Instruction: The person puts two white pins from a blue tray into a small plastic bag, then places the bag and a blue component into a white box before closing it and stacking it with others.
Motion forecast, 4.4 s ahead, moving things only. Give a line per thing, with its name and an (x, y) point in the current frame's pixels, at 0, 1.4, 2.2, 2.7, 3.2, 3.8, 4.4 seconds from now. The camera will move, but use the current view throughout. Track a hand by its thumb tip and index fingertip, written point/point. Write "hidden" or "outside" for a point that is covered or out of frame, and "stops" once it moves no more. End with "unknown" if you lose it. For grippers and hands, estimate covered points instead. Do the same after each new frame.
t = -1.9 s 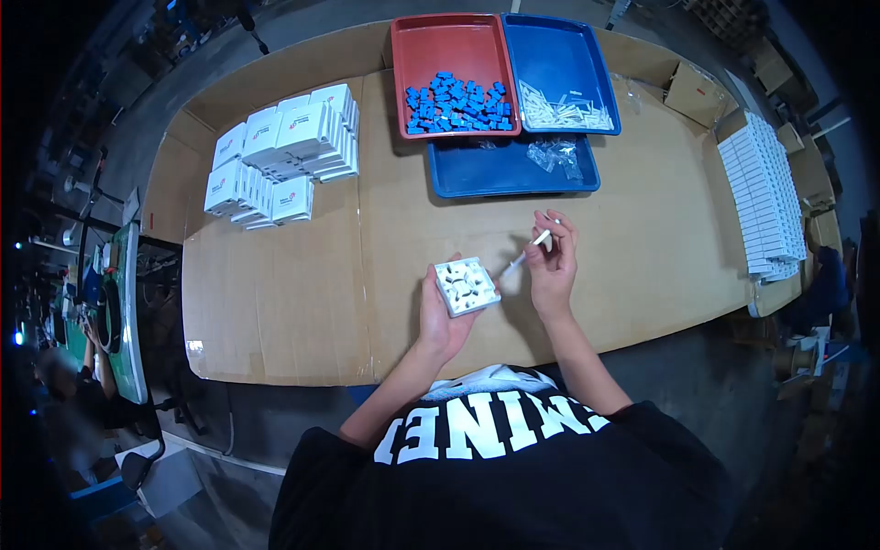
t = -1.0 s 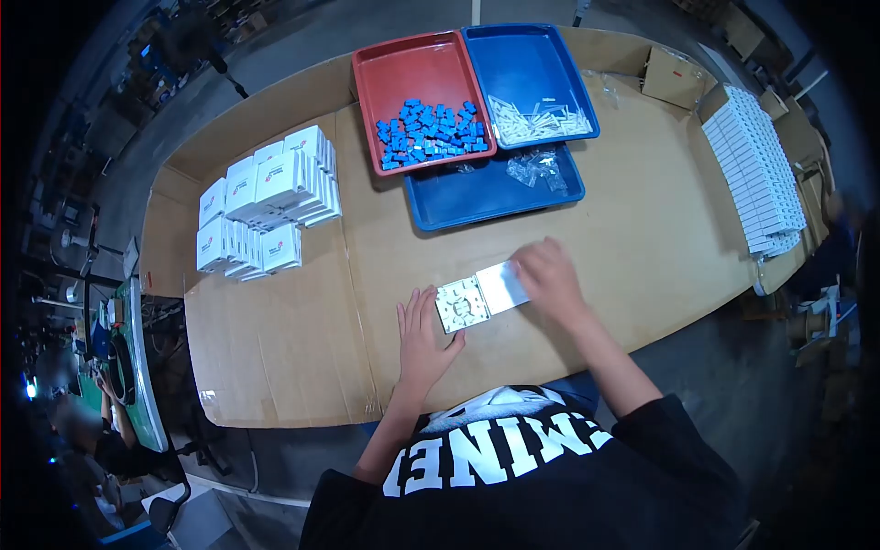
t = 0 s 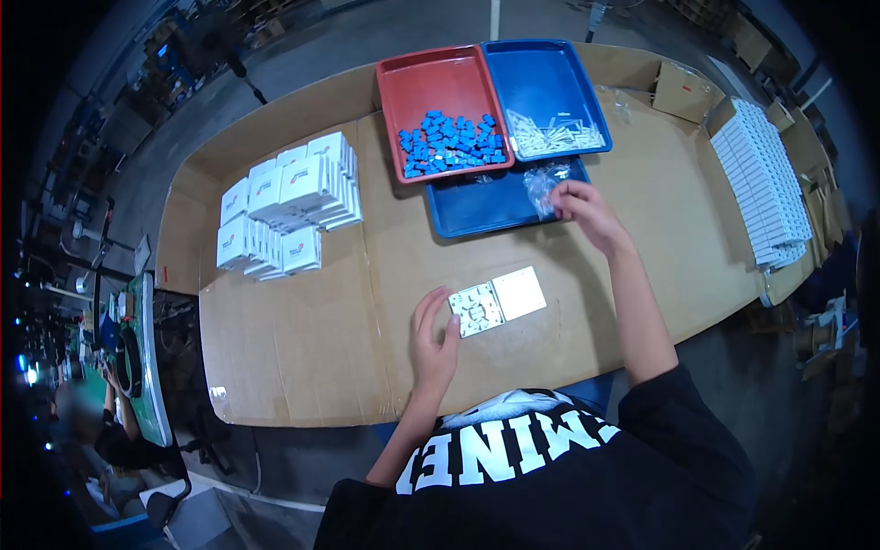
small clear plastic bag: (550, 201) (493, 322) (491, 334) (494, 338) (492, 342) (485, 356) (487, 356)
left hand: (463, 321)/(442, 293) (498, 331)/(501, 306) (485, 314)/(507, 318) (486, 311)/(510, 320) (479, 314)/(509, 327) (470, 333)/(502, 345) (472, 334)/(504, 343)
right hand: (554, 201)/(557, 204) (512, 325)/(500, 313) (509, 341)/(507, 339) (492, 328)/(505, 341) (525, 271)/(520, 278) (574, 135)/(565, 134) (570, 138)/(569, 138)

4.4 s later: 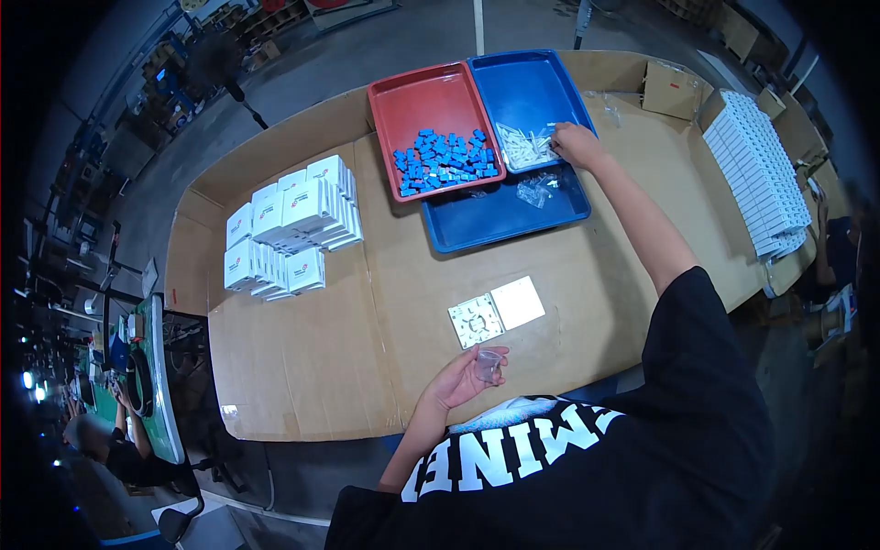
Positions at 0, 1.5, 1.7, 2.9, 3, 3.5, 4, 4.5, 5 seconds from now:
small clear plastic bag: (488, 366) (480, 333) (485, 333) (489, 340) (488, 332) (485, 353) (483, 355) (483, 357) (478, 335)
white pin: hidden (491, 311) (484, 317) hidden hidden hidden hidden hidden (479, 351)
white pin: hidden hidden hidden hidden hidden hidden hidden (542, 140) (501, 307)
left hand: (472, 344)/(504, 352) (463, 313)/(492, 311) (467, 313)/(496, 314) (471, 316)/(502, 323) (470, 319)/(501, 322) (473, 339)/(498, 338) (473, 343)/(498, 341) (473, 349)/(495, 339) (458, 322)/(486, 317)
right hand: (559, 147)/(559, 147) (500, 296)/(498, 294) (495, 313)/(493, 308) (486, 335)/(493, 345) (495, 310)/(492, 316) (562, 150)/(559, 146) (554, 153)/(555, 149) (548, 146)/(537, 140) (499, 308)/(493, 301)

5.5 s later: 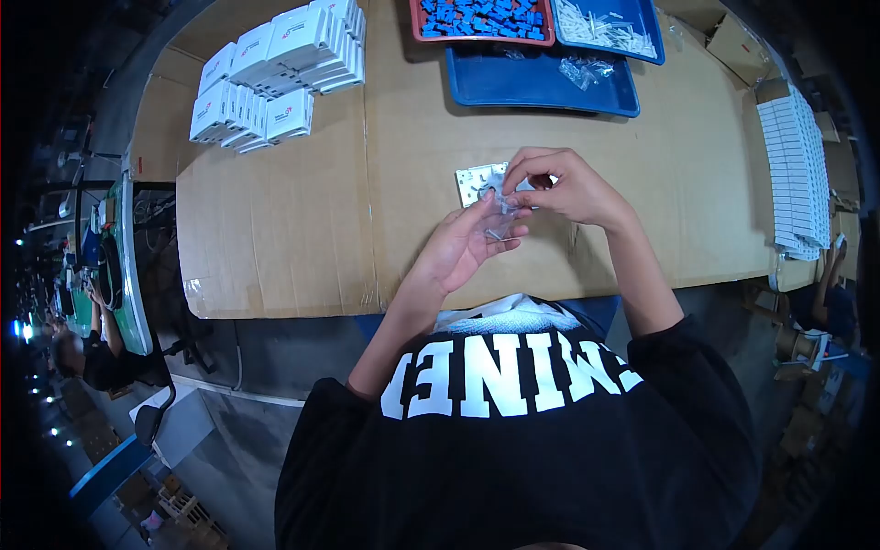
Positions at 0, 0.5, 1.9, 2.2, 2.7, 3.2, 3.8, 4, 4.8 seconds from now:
small clear plastic bag: (499, 216) (499, 228) (489, 234) (487, 216) (503, 199) (507, 203) (522, 213) (509, 237) (502, 225)
white pin: hidden hidden hidden (624, 25) (531, 168) (511, 186) hidden hidden hidden
left hand: (483, 193)/(515, 200) (492, 200)/(516, 206) (473, 210)/(511, 217) (468, 198)/(507, 199) (484, 177)/(521, 181) (491, 185)/(520, 189) (506, 203)/(532, 207) (499, 219)/(528, 224) (484, 210)/(526, 212)
right hand: (516, 199)/(512, 192) (500, 214)/(496, 225) (622, 29)/(617, 22) (623, 27)/(622, 19) (534, 169)/(532, 162) (528, 192)/(517, 193) (547, 193)/(538, 199) (611, 53)/(605, 48) (622, 13)/(624, 10)

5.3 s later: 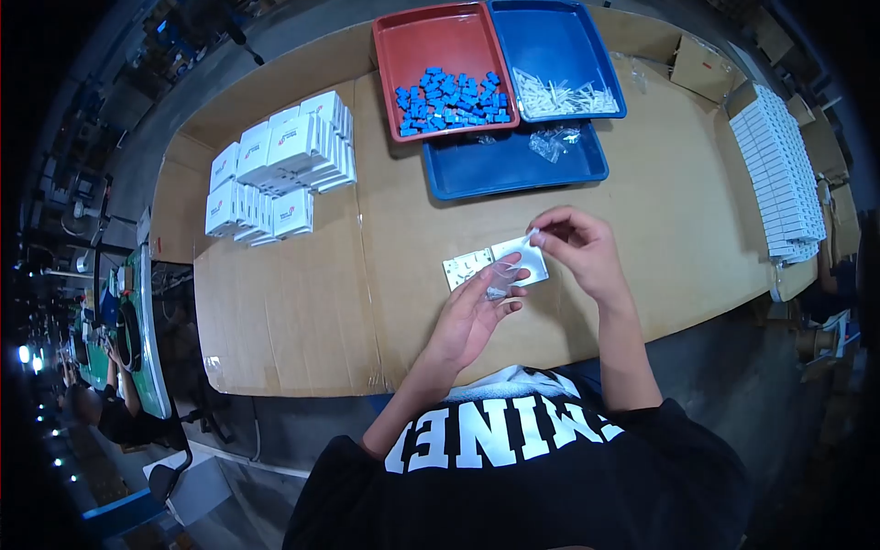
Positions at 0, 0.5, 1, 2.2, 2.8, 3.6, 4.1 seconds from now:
small clear plastic bag: (502, 280) (496, 290) (502, 300) (473, 282) (490, 284) (495, 286) (478, 283)
white pin: (529, 236) (497, 279) hidden hidden hidden hidden hidden
white pin: hidden hidden hidden (562, 97) (500, 265) hidden hidden
left hand: (483, 269)/(515, 261) (483, 274)/(511, 274) (489, 281)/(512, 276) (447, 265)/(484, 260) (472, 267)/(502, 266) (485, 278)/(507, 281) (458, 272)/(464, 267)
right hand: (537, 238)/(534, 227) (512, 276)/(504, 268) (504, 295)/(497, 294) (560, 104)/(564, 101) (517, 260)/(510, 254) (510, 282)/(502, 279) (482, 276)/(482, 252)

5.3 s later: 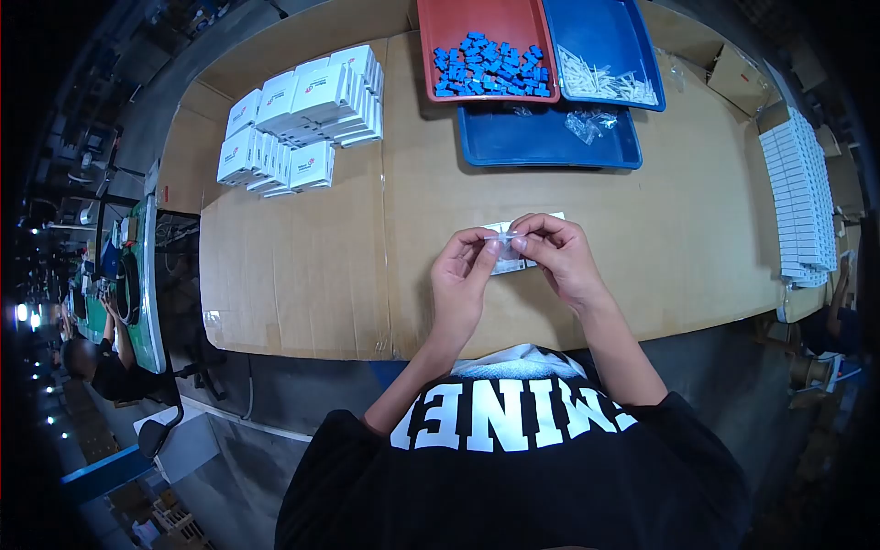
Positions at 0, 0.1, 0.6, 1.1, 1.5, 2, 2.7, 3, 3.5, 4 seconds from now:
left hand: (493, 245)/(494, 236) (490, 244)/(493, 236) (492, 247)/(495, 241) (500, 244)/(504, 239) (497, 246)/(499, 239) (492, 241)/(499, 237) (461, 232)/(495, 240) (483, 241)/(502, 244) (484, 245)/(485, 240) (489, 246)/(490, 235)
right hand: (519, 242)/(514, 235) (517, 243)/(513, 235) (520, 245)/(517, 242) (520, 243)/(519, 238) (509, 245)/(507, 238) (513, 244)/(515, 238) (526, 246)/(521, 248) (523, 273)/(516, 252) (509, 264)/(504, 244) (505, 263)/(504, 239)

